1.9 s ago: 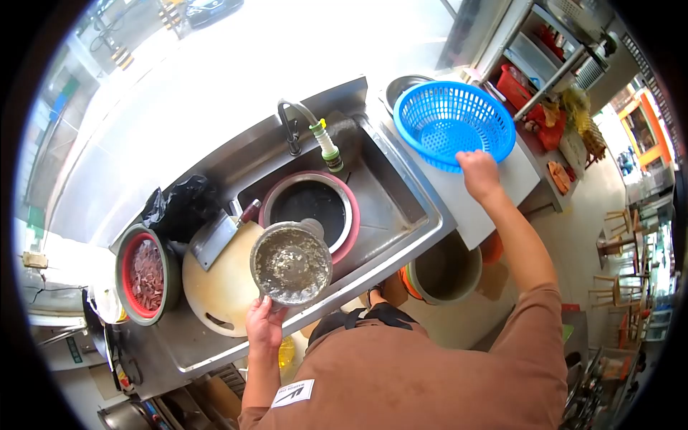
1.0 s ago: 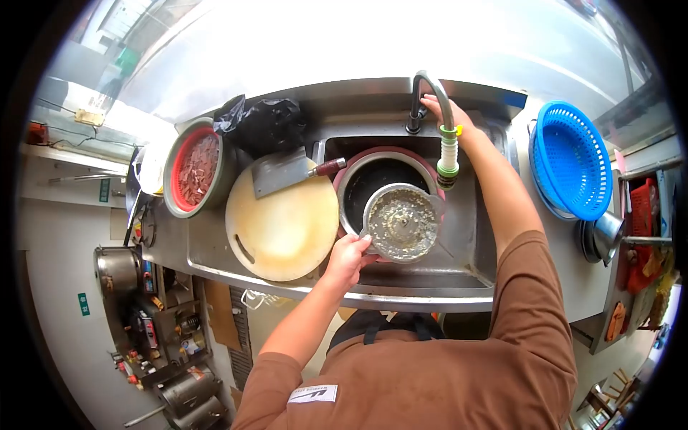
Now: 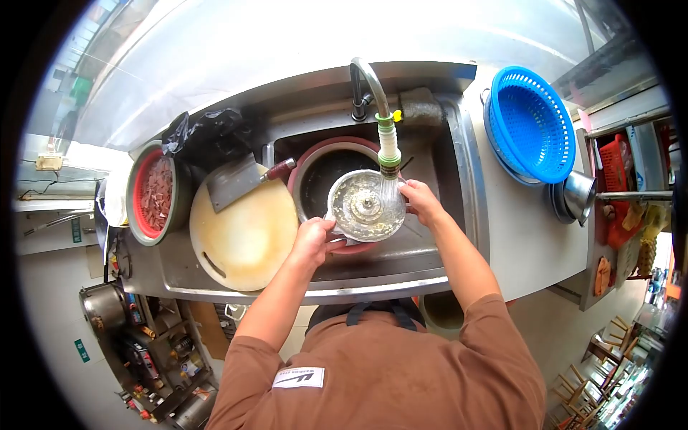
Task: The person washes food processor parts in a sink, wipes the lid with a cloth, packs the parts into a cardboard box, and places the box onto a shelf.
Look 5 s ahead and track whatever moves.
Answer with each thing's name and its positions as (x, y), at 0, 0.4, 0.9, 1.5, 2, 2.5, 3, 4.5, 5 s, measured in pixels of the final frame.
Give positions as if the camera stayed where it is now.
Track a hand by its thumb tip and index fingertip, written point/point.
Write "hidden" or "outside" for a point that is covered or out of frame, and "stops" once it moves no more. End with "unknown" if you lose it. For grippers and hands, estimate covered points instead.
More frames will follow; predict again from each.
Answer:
clear plastic food processor lid: (367, 205) (395, 201) (402, 189) (386, 178) (371, 186) (389, 199) (374, 205) (324, 192) (279, 210)
stainless steel food processor bowl: (367, 207) (392, 204) (398, 193) (380, 182) (367, 191) (386, 203) (382, 207) (410, 209) (400, 202)
left hand: (334, 219)/(336, 219) (354, 208)/(363, 207) (363, 192)/(365, 191) (350, 183)/(347, 180) (342, 197)/(329, 190) (357, 211)/(358, 207) (341, 218)/(342, 203) (303, 204)/(307, 185) (260, 244)/(268, 230)
right hand: (398, 185)/(395, 190) (425, 182)/(420, 188) (424, 175)/(430, 174) (420, 170)/(420, 171) (400, 172)/(402, 179) (422, 174)/(418, 185) (422, 183)/(420, 197) (451, 199)/(447, 213) (442, 193)/(433, 200)

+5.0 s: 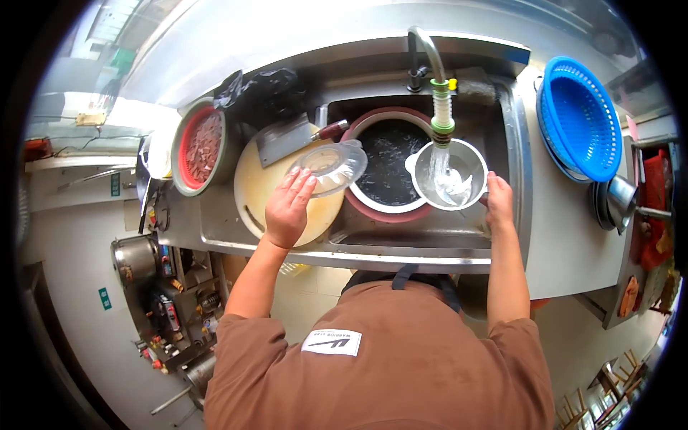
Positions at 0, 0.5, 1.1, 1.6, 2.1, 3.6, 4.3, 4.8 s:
clear plastic food processor lid: (328, 169) (303, 182) stops
stainless steel food processor bowl: (448, 174) (439, 172) (435, 165) (437, 161) (447, 163) (436, 131) (429, 185) (418, 176)
chopper blade with white shaft: (453, 186) (443, 180) (429, 165) (424, 149) (390, 159) (352, 151) (335, 154) (355, 158)
left hand: (306, 194)/(316, 180) (322, 208)/(318, 193) (430, 162)/(423, 162) (419, 146)/(413, 144) (385, 157)/(384, 160) (340, 161)/(343, 159) (318, 169)/(324, 167) (336, 167)/(342, 167)
right hand: (491, 171)/(481, 177) (482, 167)/(474, 175) (467, 156)/(463, 159) (467, 147)/(469, 153) (462, 138)/(468, 141) (466, 132)/(469, 136) (467, 165)/(464, 175) (453, 175)/(454, 186)

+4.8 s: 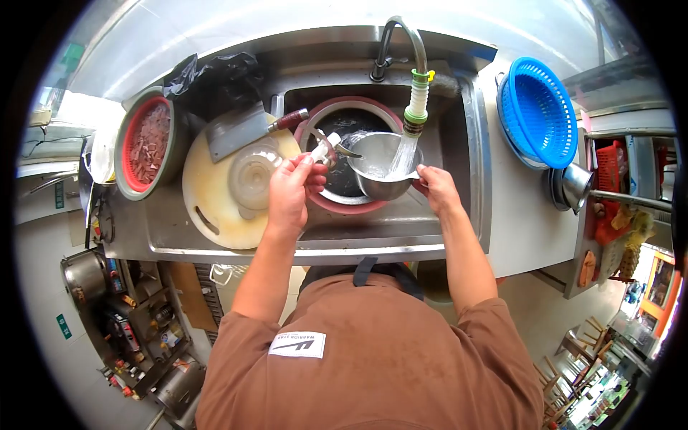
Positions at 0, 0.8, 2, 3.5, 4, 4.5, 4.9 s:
stainless steel food processor bowl: (384, 166) (386, 177) (434, 182) (493, 146) (483, 175) (396, 191) (391, 195)
chopper blade with white shaft: (327, 147) (381, 156) (381, 122) (362, 159) (362, 178) (403, 206) (397, 198)
left hand: (307, 157)/(312, 157) (360, 158)/(364, 163) (373, 104)/(370, 109) (341, 151)/(342, 151) (339, 171)/(345, 165) (396, 214)/(401, 209) (393, 208)/(395, 201)
right hand: (420, 165)/(421, 175) (417, 175)/(421, 179) (463, 190)/(467, 192) (508, 186)/(508, 198) (500, 200)/(506, 207) (436, 201)/(431, 207) (431, 204)/(426, 214)

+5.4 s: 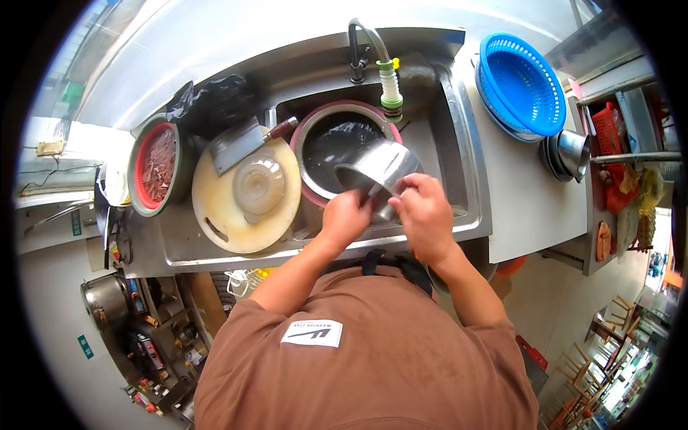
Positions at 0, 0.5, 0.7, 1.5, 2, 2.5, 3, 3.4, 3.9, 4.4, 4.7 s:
clear plastic food processor lid: (260, 185) (260, 185) (260, 185) (260, 185) (259, 184) (248, 197) (266, 199) (268, 199) (271, 206) (276, 200) (304, 193)
stainless steel food processor bowl: (380, 174) (358, 174) (339, 171) (331, 193) (338, 184) (268, 202) (263, 204) (265, 203) (267, 207) (265, 197) (283, 180)
chopper blade with white shaft: hidden hidden hidden (312, 201) (339, 185) hidden hidden hidden hidden hidden hidden
left hand: (371, 199)/(367, 197) (363, 203)/(359, 179) (355, 203)/(349, 180) (301, 211)/(296, 212) (249, 198)/(238, 205) (224, 204)/(212, 190) (243, 200)/(229, 189) (230, 205)/(236, 205) (232, 220)/(240, 213) (243, 224)/(243, 217) (264, 225)/(259, 231)
right hand: (396, 199)/(405, 196) (350, 244)/(360, 248) (345, 245)/(347, 250) (365, 187)/(370, 186) (376, 181)/(380, 182) (293, 178)/(297, 181) (290, 169)/(294, 173) (295, 182)/(297, 183) (302, 180)/(302, 185) (365, 179)/(362, 178) (341, 183)/(336, 156)

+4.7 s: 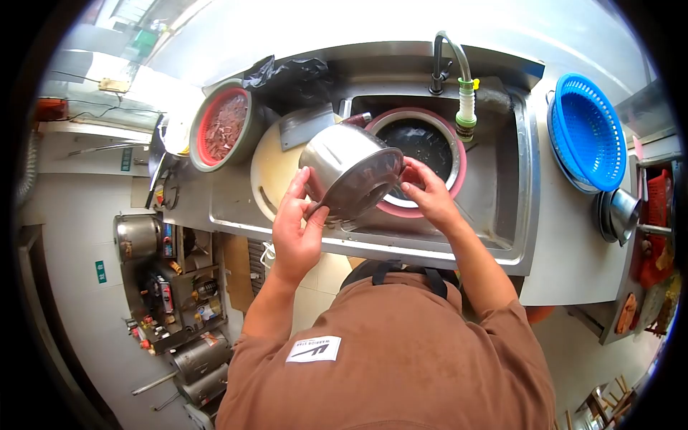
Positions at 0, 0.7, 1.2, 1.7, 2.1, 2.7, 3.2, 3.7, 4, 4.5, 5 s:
clear plastic food processor lid: (365, 187) (387, 207) (359, 171) (313, 215) (252, 268) (205, 323) (200, 345) (199, 374) (208, 392) (222, 418) outside
stainless steel food processor bowl: (348, 170) (332, 158) (360, 174) (315, 217) (248, 272) (202, 328) (200, 347) (198, 375) (208, 392) (220, 419) outside
left hand: (321, 207)/(315, 211) (308, 259)/(292, 268) (314, 200)/(315, 190) (280, 245)/(283, 244) (240, 287)/(245, 280) (209, 339)/(212, 335) (207, 362)/(210, 361) (207, 387)/(210, 384) (217, 399)/(220, 397) (224, 425)/(227, 424) outside
right hand: (403, 187)/(403, 160) (405, 111)/(395, 82) (411, 138)/(408, 121) (392, 166)/(389, 157) (255, 269)/(244, 265) (198, 327)/(196, 327) (183, 344)/(178, 344) (176, 312)/(174, 309) (191, 336)/(191, 338) (202, 343)/(201, 338) (205, 387)/(204, 386)

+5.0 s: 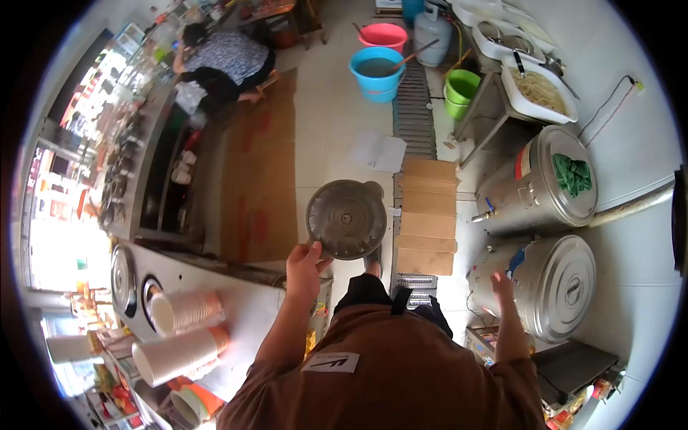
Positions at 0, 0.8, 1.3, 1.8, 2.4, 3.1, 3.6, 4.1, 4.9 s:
clear plastic food processor lid: (346, 219) (447, 115) (491, 101) (500, 97) (511, 93) (513, 76) (514, 75) (506, 67) (520, 64)
stainless steel food processor bowl: (346, 221) (447, 116) (491, 101) (510, 103) (511, 94) (518, 80) (517, 80) (515, 83) (526, 72)
green cloth: (572, 174) (570, 172) (583, 166) (524, 79) (547, 106) (534, 112) (550, 80) (536, 104) (529, 102)
left hand: (316, 240)/(317, 245) (423, 111)/(422, 114) (470, 91)/(470, 96) (497, 98)/(495, 102) (486, 82)/(486, 88) (499, 74)/(500, 77) (502, 75)/(503, 81) (495, 70)/(499, 74) (513, 71)/(512, 74)
right hand: (491, 276)/(494, 274) (567, 160)/(582, 169) (591, 167)/(591, 165) (515, 94)/(517, 76) (561, 108)/(548, 99) (522, 87)/(524, 81) (551, 79)/(544, 74) (539, 80)/(528, 68) (535, 86)/(524, 76)

